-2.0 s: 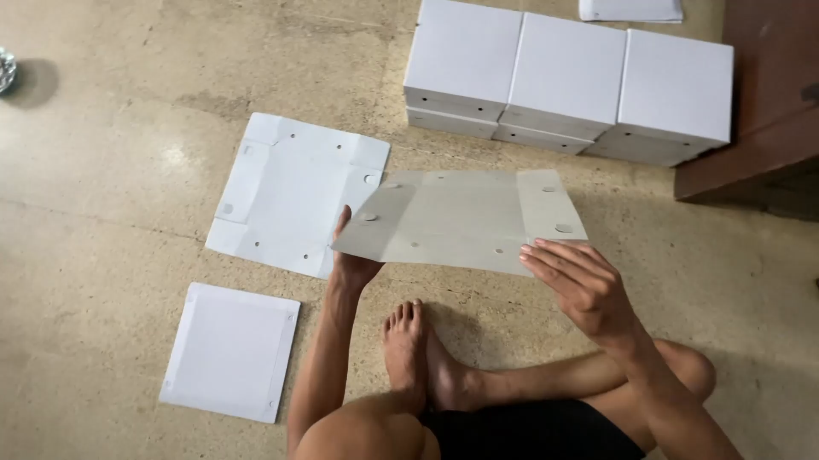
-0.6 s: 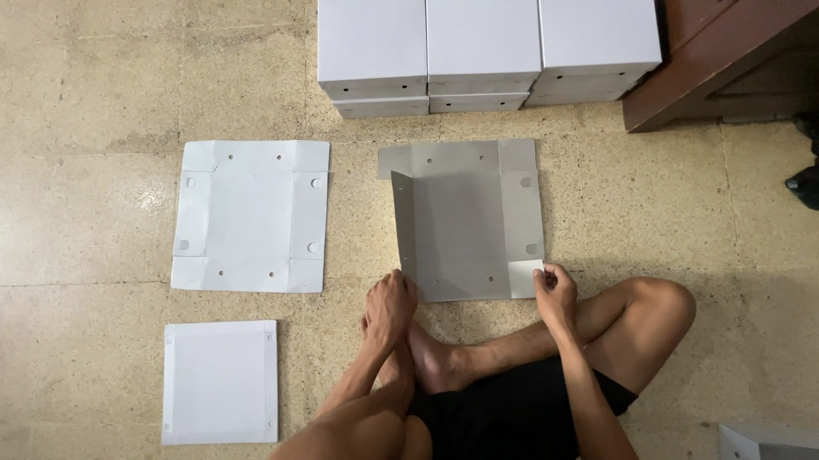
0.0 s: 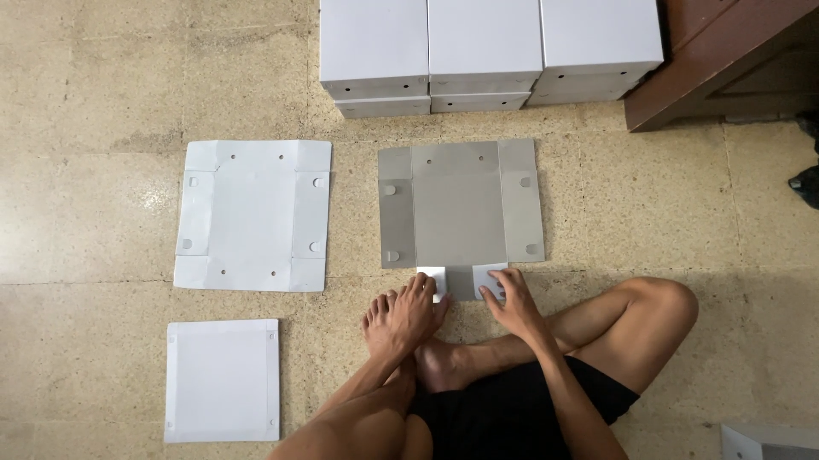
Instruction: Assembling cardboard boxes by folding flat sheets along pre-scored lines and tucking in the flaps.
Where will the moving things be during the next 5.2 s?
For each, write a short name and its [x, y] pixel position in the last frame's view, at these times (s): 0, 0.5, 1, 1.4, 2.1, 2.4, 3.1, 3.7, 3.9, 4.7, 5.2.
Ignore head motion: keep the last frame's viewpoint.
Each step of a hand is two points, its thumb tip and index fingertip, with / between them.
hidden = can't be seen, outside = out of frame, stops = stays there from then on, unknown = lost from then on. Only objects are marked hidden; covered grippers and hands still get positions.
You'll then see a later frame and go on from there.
left hand: [443, 301]/[430, 298] [432, 295]/[436, 282] [429, 288]/[436, 274] [435, 291]/[436, 273] [440, 275]/[394, 238] [437, 275]/[425, 238] [437, 274]/[442, 247] [438, 279]/[442, 260] [437, 281]/[442, 265] [435, 289]/[435, 271] [443, 284]/[430, 256]
right hand: [482, 290]/[490, 274] [477, 288]/[487, 268] [475, 281]/[485, 265] [479, 283]/[486, 266] [475, 273]/[492, 264] [472, 269]/[529, 232] [474, 272]/[505, 228] [472, 272]/[466, 248] [473, 276]/[465, 251] [468, 285]/[464, 260] [466, 282]/[463, 257]

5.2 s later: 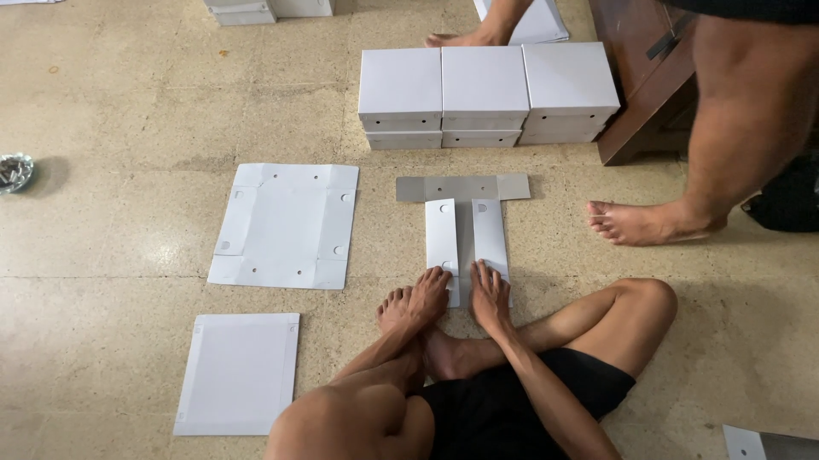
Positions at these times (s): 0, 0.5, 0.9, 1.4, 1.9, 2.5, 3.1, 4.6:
left hand: [455, 287]/[443, 266] [453, 288]/[444, 266] [452, 286]/[445, 276] [446, 297]/[449, 284] [449, 274]/[449, 250] [449, 249]/[445, 223] [447, 245]/[446, 224] [434, 225]/[411, 211]
right hand: [475, 289]/[472, 266] [474, 288]/[473, 265] [474, 289]/[474, 267] [471, 284]/[475, 266] [466, 242]/[483, 233] [473, 236]/[480, 221] [478, 220]/[480, 220] [488, 209]/[513, 196]

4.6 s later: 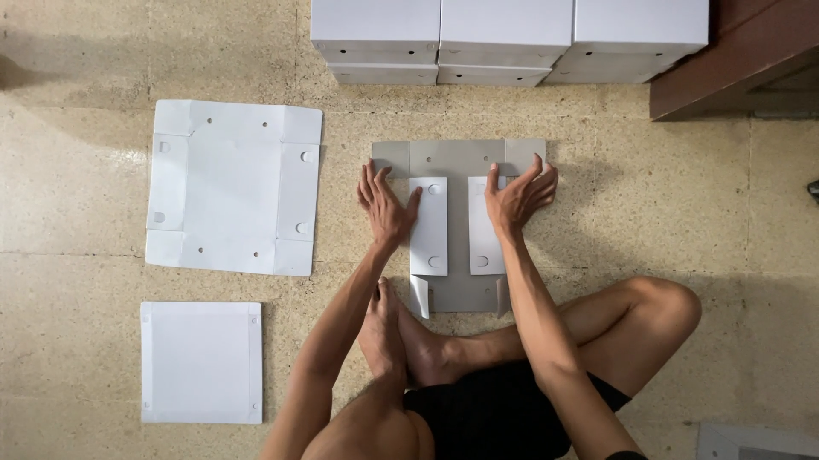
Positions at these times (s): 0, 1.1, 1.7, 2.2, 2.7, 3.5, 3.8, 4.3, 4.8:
left hand: [421, 190]/[390, 169] [431, 197]/[439, 174] [442, 196]/[424, 164] [457, 207]/[432, 163] [441, 196]/[429, 160] [429, 183]/[430, 129] [436, 159]/[419, 123] [429, 144]/[415, 117] [424, 149]/[426, 160]
right hand: [495, 167]/[533, 155] [470, 185]/[479, 164] [472, 179]/[491, 153] [462, 185]/[495, 152] [466, 196]/[499, 151] [515, 153]/[514, 141] [501, 145]/[509, 132] [509, 144]/[515, 137] [520, 150]/[518, 146]

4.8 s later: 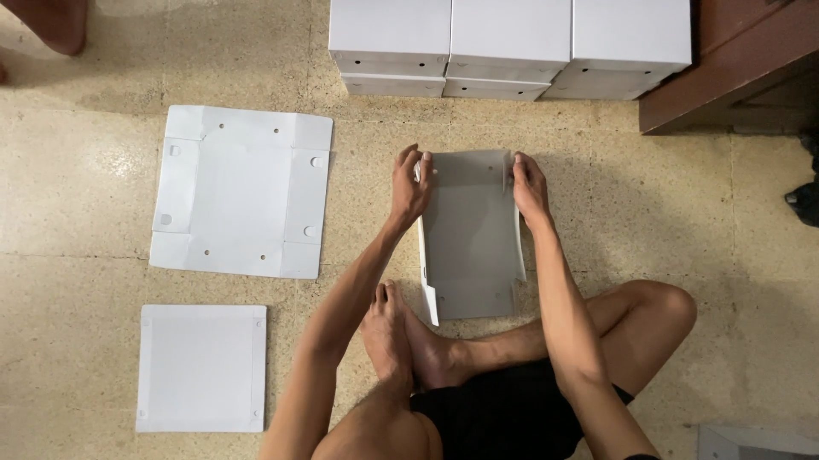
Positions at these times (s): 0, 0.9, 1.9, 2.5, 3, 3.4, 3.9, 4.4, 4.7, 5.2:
grey and white cardboard box blank: [470, 234] [475, 260] [466, 245] [469, 247] [467, 247] stops
left hand: [430, 154]/[431, 164] [436, 222]/[433, 192] [422, 204]/[431, 177] [466, 203]/[477, 190] [518, 201]/[506, 194] [523, 206]/[510, 195] [509, 198]/[512, 189] [507, 201]/[510, 194] stops
right hand: [519, 156]/[517, 153] [508, 213]/[508, 175] [506, 202]/[504, 177] [502, 194]/[506, 177] [527, 172]/[503, 170] [525, 177]/[509, 165] [520, 189]/[520, 194] [524, 192]/[521, 203] stops

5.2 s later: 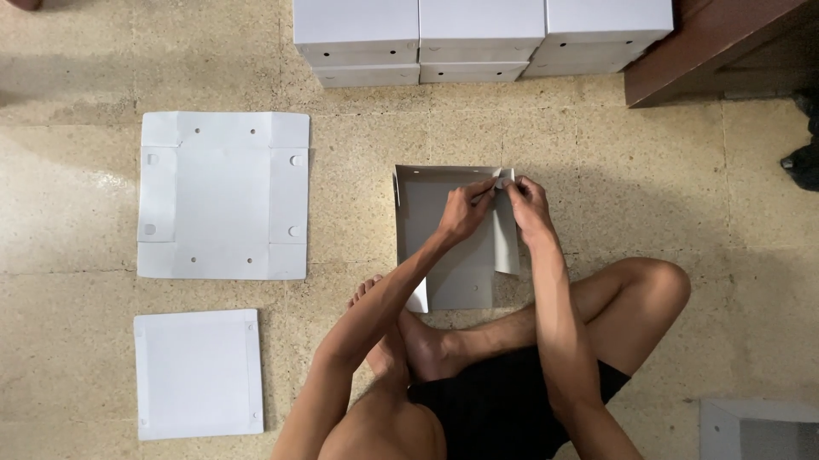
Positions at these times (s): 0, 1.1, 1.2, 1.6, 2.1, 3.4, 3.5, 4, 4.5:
grey and white cardboard box blank: [448, 239] [446, 239] [446, 238] [449, 234] [442, 224] [443, 211] [439, 211] [435, 221] [434, 221]
left hand: [491, 194]/[495, 179] [491, 202]/[497, 175] [495, 206]/[499, 179] [502, 201]/[500, 172] [518, 217]/[522, 208] [426, 270]/[395, 242] [412, 277]/[393, 260] [389, 277]/[385, 281] [387, 274]/[382, 279]
right hand: [502, 181]/[504, 192] [495, 179]/[492, 189] [499, 179]/[494, 188] [508, 176]/[499, 188] [524, 208]/[515, 219] [506, 240]/[517, 229] [503, 244]/[510, 241] [491, 263]/[496, 275] [491, 264]/[496, 279]

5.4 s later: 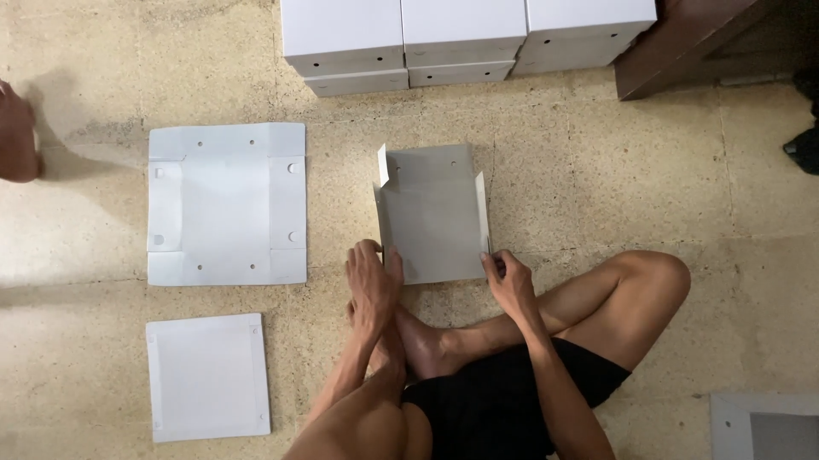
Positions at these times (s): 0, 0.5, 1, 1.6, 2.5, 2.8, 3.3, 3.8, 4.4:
grey and white cardboard box blank: [433, 215] [433, 210] [433, 211] [430, 209] [427, 211] [429, 211] [428, 213] [439, 219] [449, 234]
left hand: [391, 252]/[380, 251] [487, 272]/[485, 258] [481, 276]/[481, 262] [477, 271]/[474, 275] [475, 275]/[482, 265] [479, 275]/[485, 263] [477, 280]/[484, 258] [406, 250]/[394, 240] [394, 286]/[393, 291]
right hand: [488, 254]/[489, 268] [490, 249]/[486, 262] [488, 249]/[484, 262] [492, 258]/[490, 265] [492, 258]/[490, 271] [492, 258]/[491, 272] [488, 262]/[484, 279] [486, 275]/[498, 291] [502, 286]/[514, 297]

